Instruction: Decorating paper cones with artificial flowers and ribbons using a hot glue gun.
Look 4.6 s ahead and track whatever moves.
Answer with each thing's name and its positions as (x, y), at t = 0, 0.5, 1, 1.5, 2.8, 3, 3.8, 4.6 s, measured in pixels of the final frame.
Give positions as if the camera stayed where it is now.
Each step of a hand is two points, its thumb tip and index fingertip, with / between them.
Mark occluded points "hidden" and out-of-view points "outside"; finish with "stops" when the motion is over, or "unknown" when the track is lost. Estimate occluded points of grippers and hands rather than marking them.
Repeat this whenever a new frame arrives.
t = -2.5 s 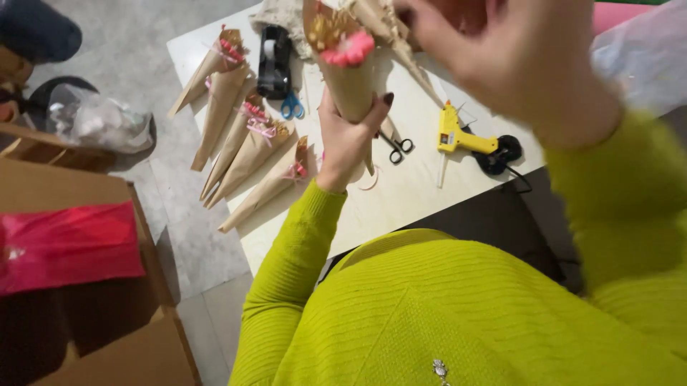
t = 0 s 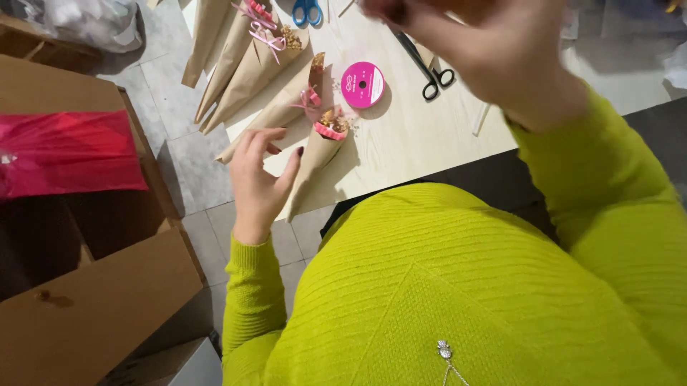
thin pink ribbon piece: hidden (476, 144) (515, 162) (399, 121) (394, 128) (387, 135) (387, 151) (401, 147)
long black trimmer scissors: (415, 57) (415, 57) (415, 57) (415, 57) (412, 47) (414, 55) (431, 117) (422, 77)
left hand: (298, 153)/(283, 134) (405, 145)/(415, 115) (404, 180)/(413, 175) (387, 117)/(393, 114) (350, 99)/(358, 68) (355, 104)/(360, 60) (367, 121)/(390, 81) (373, 86)/(361, 16)

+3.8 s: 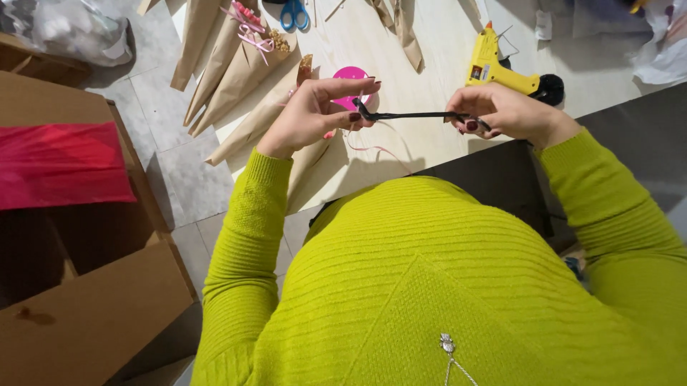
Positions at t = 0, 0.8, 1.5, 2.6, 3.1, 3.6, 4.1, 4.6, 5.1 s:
thin pink ribbon piece: (370, 147) (383, 142) (382, 72) (408, 91) (380, 79) (389, 93) (399, 91) (396, 96) (395, 79)
long black trimmer scissors: (413, 115) (403, 74) (413, 54) stops
left hand: (351, 118)/(373, 79) (356, 84)/(343, 14) (362, 14)/outside (374, 109)/(381, 111) (357, 101)/(362, 85) (380, 99)/(370, 80) (391, 105)/(400, 82) (393, 109)/(399, 88) (385, 101)/(392, 88)
right hand: (465, 131)/(448, 118) (418, 112)/(424, 99) (391, 96)/(393, 41) (447, 88)/(436, 96) (440, 78)/(427, 81) (430, 77)/(413, 78) (415, 98)/(406, 94) (407, 101)/(396, 85) (404, 84)/(402, 79)

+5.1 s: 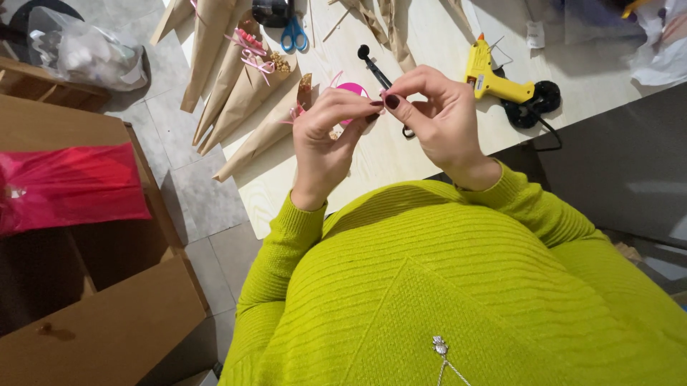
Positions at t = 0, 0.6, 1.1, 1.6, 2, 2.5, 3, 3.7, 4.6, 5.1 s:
thin pink ribbon piece: (381, 99) (370, 100) (369, 118) (375, 145) (376, 142) (378, 123) (378, 129) (382, 123) (379, 122) (382, 114)
left hand: (373, 119)/(377, 107) (369, 108)/(357, 92) (372, 125)/(355, 75) (366, 142)/(365, 92) (372, 146)/(364, 97) (365, 130)/(352, 100) (368, 130)/(379, 119) (365, 137)/(370, 129) (367, 141)/(369, 133) (375, 132)/(368, 125)
right hand: (390, 102)/(388, 97) (386, 103)/(380, 92) (380, 129)/(374, 122) (384, 137)/(380, 130) (384, 145)/(378, 136) (384, 130)/(391, 122) (391, 127)/(391, 122) (412, 95)/(406, 95) (387, 125)/(377, 125) (390, 114)/(385, 110)

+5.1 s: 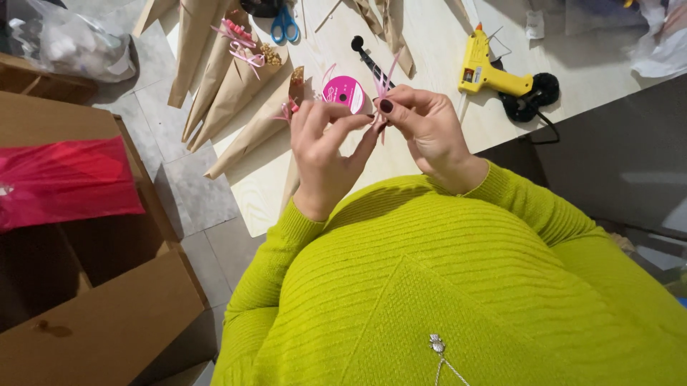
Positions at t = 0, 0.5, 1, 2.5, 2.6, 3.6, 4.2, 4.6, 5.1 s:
thin pink ribbon piece: (381, 107) (377, 112) (379, 112) (379, 114) (379, 114) (366, 118) (366, 121) (368, 121) (363, 121)
left hand: (374, 127)/(367, 120) (371, 132)/(362, 122) (376, 131)/(367, 117) (364, 129)/(366, 121) (361, 128)/(365, 121) (359, 122)/(357, 103) (363, 127)/(347, 110) (362, 127)/(345, 110) (354, 120)/(339, 104)
right hand: (390, 107)/(384, 104) (388, 114)/(376, 109) (390, 112)/(381, 112) (385, 116)/(382, 115) (385, 116)/(382, 116) (382, 110)/(373, 97) (375, 117)/(371, 117) (381, 111)/(376, 110) (373, 139)/(375, 140)

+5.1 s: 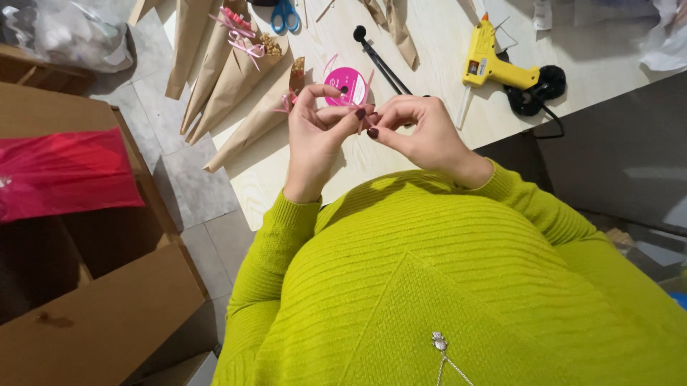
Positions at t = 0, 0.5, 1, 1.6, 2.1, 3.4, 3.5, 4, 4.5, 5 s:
thin pink ribbon piece: (364, 112) (369, 112) (375, 121) (371, 110) (359, 113) (308, 83) (304, 83) (306, 82) (303, 82) (305, 88)
long black trimmer scissors: (385, 71) (385, 71) (385, 71) (385, 71) (385, 71) (369, 159) (359, 170) (349, 162) (348, 158) (351, 155)
left hand: (355, 111)/(340, 94) (366, 119)/(348, 101) (373, 128)/(357, 88) (369, 123)/(364, 107) (354, 114)/(359, 106) (308, 87)/(308, 70) (305, 87)/(310, 75) (307, 87)/(314, 79) (304, 87)/(312, 80) (306, 93)/(312, 87)
right hand: (375, 131)/(377, 132) (372, 119)/(360, 105) (372, 113)/(372, 116) (380, 103)/(377, 100) (413, 99)/(422, 79) (437, 176)/(426, 155) (433, 187)/(422, 162) (430, 176)/(424, 152) (437, 170)/(426, 147) (435, 164)/(429, 149)

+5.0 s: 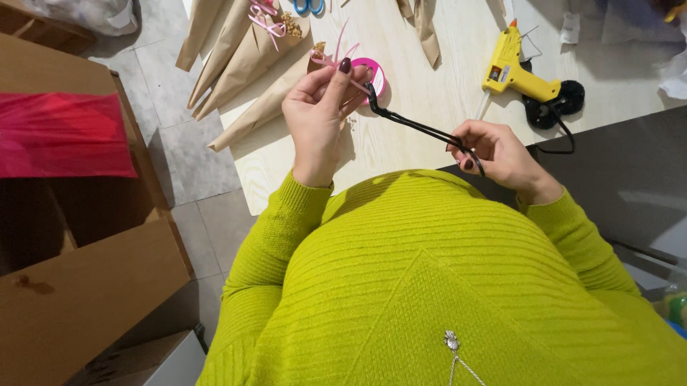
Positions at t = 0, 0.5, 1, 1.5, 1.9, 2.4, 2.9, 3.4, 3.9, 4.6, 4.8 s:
thin pink ribbon piece: (339, 65) (341, 69) (386, 78) (403, 81) (382, 81) (377, 95) (376, 101) (368, 108) stops
long black trimmer scissors: (419, 128) (421, 131) (506, 28) (473, 21) (458, 35) (463, 107) (463, 108) (453, 112) (447, 113) stops
left hand: (340, 70)/(346, 66) (341, 75)/(345, 68) (381, 79)/(395, 81) (397, 83)/(406, 75) (381, 71)/(389, 68) (377, 71)/(383, 72) (382, 73)/(388, 74) (378, 76)/(383, 77) (378, 79)/(383, 80) stops
right hand: (455, 164)/(450, 148) (456, 164)/(453, 158) (463, 80)/(471, 74) (422, 59)/(439, 48) (451, 67)/(447, 66) (482, 143)/(457, 130) (482, 145)/(465, 132) (479, 149)/(466, 134) (471, 148)/(465, 143) stops

